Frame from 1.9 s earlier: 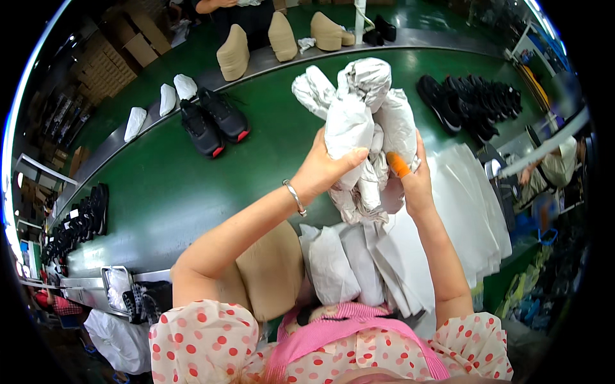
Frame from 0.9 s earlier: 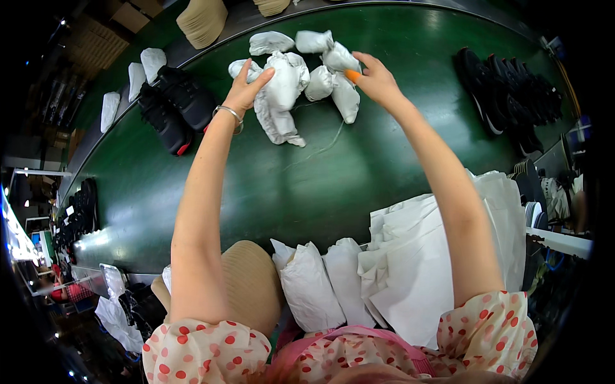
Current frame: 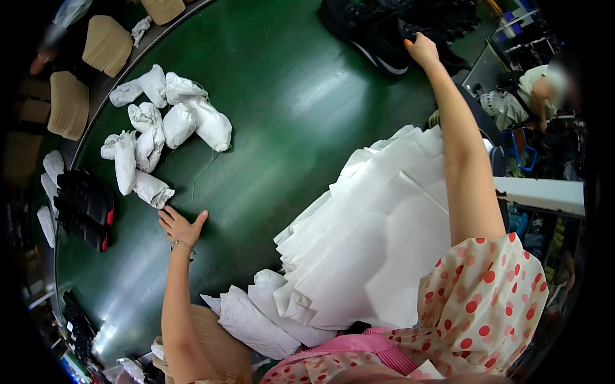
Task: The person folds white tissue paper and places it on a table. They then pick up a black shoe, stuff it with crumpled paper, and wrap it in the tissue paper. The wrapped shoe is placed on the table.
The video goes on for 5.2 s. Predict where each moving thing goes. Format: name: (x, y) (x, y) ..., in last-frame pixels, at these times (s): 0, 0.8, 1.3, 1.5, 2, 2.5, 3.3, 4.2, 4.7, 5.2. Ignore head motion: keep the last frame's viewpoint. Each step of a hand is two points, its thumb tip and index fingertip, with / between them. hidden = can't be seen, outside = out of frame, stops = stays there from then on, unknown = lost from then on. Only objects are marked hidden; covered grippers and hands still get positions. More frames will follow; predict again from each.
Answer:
bunch of white paper wads: (161, 130) (149, 134) (141, 177) (150, 190) (142, 235) (131, 218) stops
black sneaker: (370, 34) (228, 186) (191, 214) (194, 224) (194, 224) (194, 224) (186, 227) (196, 237) (190, 241) (188, 249)
left hand: (207, 212)/(165, 204) (152, 174)/(128, 203) (134, 196)/(127, 187) (138, 198)/(130, 190) (138, 252)/(124, 226) (264, 329)/(227, 323) (184, 249)/(164, 231) (170, 212)/(180, 204) stops
right hand: (406, 41)/(415, 36) (269, 196)/(284, 192) (225, 220)/(233, 205) (217, 242)/(208, 230) (269, 344)/(261, 320) (280, 341)/(267, 320) (234, 259)/(222, 250) (188, 196)/(183, 192) (185, 196)/(182, 190) (178, 191)/(176, 181)

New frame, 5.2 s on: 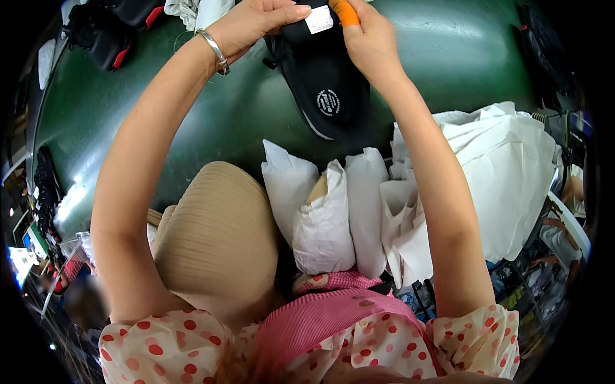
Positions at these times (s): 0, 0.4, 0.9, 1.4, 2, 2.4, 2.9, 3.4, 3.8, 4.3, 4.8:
black sneaker: (322, 67) (366, 128) (366, 128) (366, 128) (366, 128) (314, 22) (308, 20) (319, 31) (331, 68) (325, 91) (324, 55)
white paper-wrapped shoe stuffer: (323, 221) (323, 221) (320, 224) (331, 274) (388, 247) (379, 164) (360, 107) (335, 81) (330, 80) (327, 57) (329, 60)
left hand: (307, 11)/(308, 17) (320, 102)/(286, 42) (329, 184)/(300, 161) (290, 298)/(282, 250) (280, 211)/(254, 161) (303, 63)/(279, 15) (291, 49)/(294, 10) (300, 48)/(301, 10) (309, 31)/(312, 5) (326, 7)/outside (307, 62)/(314, 8)
right hand: outside (389, 180)/(392, 154) (367, 250)/(365, 240) (358, 307)/(382, 265) (398, 277)/(443, 247) (411, 198)/(449, 159) (381, 127)/(423, 99) (328, 85)/(378, 67) (327, 93)/(372, 81) (319, 70)/(348, 58) (354, 82)/(381, 49)

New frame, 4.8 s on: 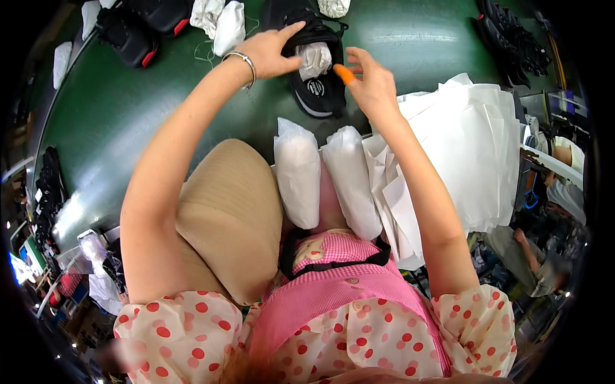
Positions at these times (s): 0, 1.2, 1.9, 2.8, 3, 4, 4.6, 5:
black sneaker: (309, 56) (302, 46) (305, 64) (314, 71) (315, 69) (301, 72) (267, 82) (264, 80)
white paper-wrapped shoe stuffer: (313, 60) (309, 58) (301, 62) (306, 88) (299, 88) (296, 96) (267, 86) (270, 95)
black sneaker: (500, 52) (500, 52) (500, 52) (500, 52) (503, 49) (450, 19) (359, 53) (317, 34)
left hand: (297, 61)/(301, 23) (301, 68)/(273, 46) (286, 67)/(271, 43) (292, 87)/(315, 43) (286, 92)/(310, 45) (282, 105)/(293, 59) (256, 80)/(263, 43) (252, 105)/(262, 55)
right hand: (332, 72)/(350, 47) (314, 62)/(332, 46) (317, 74)/(333, 52) (468, 55)/(467, 51) (505, 59)/(508, 60) outside (357, 4)/(368, 2) (342, 32)/(352, 45)

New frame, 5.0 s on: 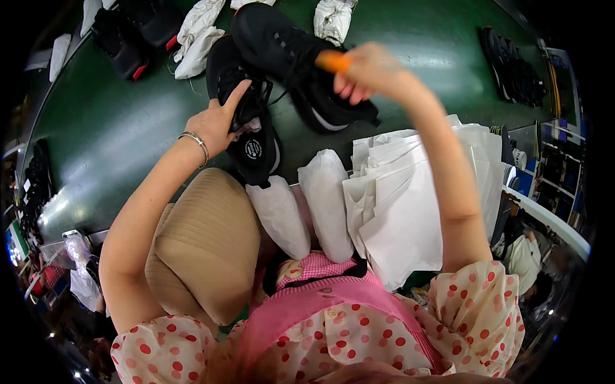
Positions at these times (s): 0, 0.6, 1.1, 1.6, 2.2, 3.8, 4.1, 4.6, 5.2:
black sneaker: (244, 110) (244, 119) (253, 143) stops
black sneaker: (300, 67) (348, 134) stops
crumpled white tissue paper: (332, 20) (352, 59) (380, 131) (334, 217) (312, 251) (352, 212) (366, 232) (379, 224) (365, 199)
left hand: (231, 134)/(245, 81) (237, 127)/(252, 78) (404, 218)/(405, 149) (368, 276)/(354, 234) (312, 265)/(287, 242) (275, 280)/(281, 274) (304, 319)/(309, 316) (374, 273)/(354, 219) (341, 249)/(330, 212)
right hand: (330, 63)/(341, 77) outside (441, 185)/(456, 152) (371, 274)/(399, 259) (341, 266)/(349, 245) (432, 197)/(427, 190) (449, 179)/(435, 170) (455, 214)/(424, 197) (497, 191)/(498, 176)

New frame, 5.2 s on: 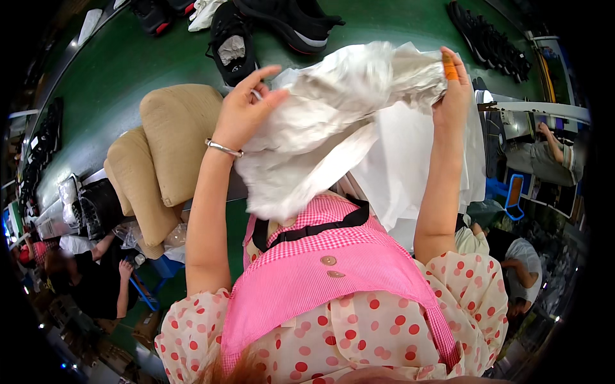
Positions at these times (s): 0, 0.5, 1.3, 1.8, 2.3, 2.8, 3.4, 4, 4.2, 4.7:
crumpled white tissue paper: (332, 110) (347, 118) (372, 100) (368, 72) (342, 103) (322, 108) (353, 120) (348, 109) (339, 90) (446, 96)
left hand: (291, 101)/(283, 79) (283, 111)/(284, 110) (275, 119)/(278, 114) (289, 119)/(290, 123) (306, 104)/(297, 118) (272, 82)/(286, 72) (329, 70)/(332, 70) (245, 30)/(252, 38) (201, 30)/(209, 32) (306, 53)/(301, 41)
right hand: (445, 61)/(439, 49) (423, 77)/(419, 70) (489, 76)/(483, 72) (376, 109)/(367, 88) (346, 166)/(337, 151) (367, 166)/(353, 154) (383, 106)/(386, 96) (411, 85)/(405, 77) (420, 98)/(414, 98) (495, 106)/(492, 96)

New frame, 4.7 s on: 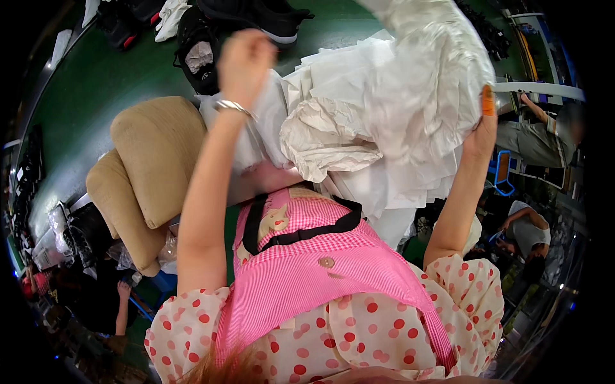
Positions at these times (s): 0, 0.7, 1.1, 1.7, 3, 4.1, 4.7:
crumpled white tissue paper: (428, 82) (339, 50) (300, 98) (297, 102) (382, 128) (448, 57) (318, 89)
left hand: (276, 51)/(270, 39) (287, 77)/(293, 75) (235, 94)/(244, 90) (200, 90)/(203, 82) (375, 121)/(371, 105) outside (250, 122)/(252, 118)
right hand: (480, 88)/(475, 79) (333, 112)/(328, 102) (342, 135)/(336, 130) (352, 135)/(338, 123) (427, 182)/(404, 140) (525, 115)/(519, 88) (376, 153)/(369, 146)

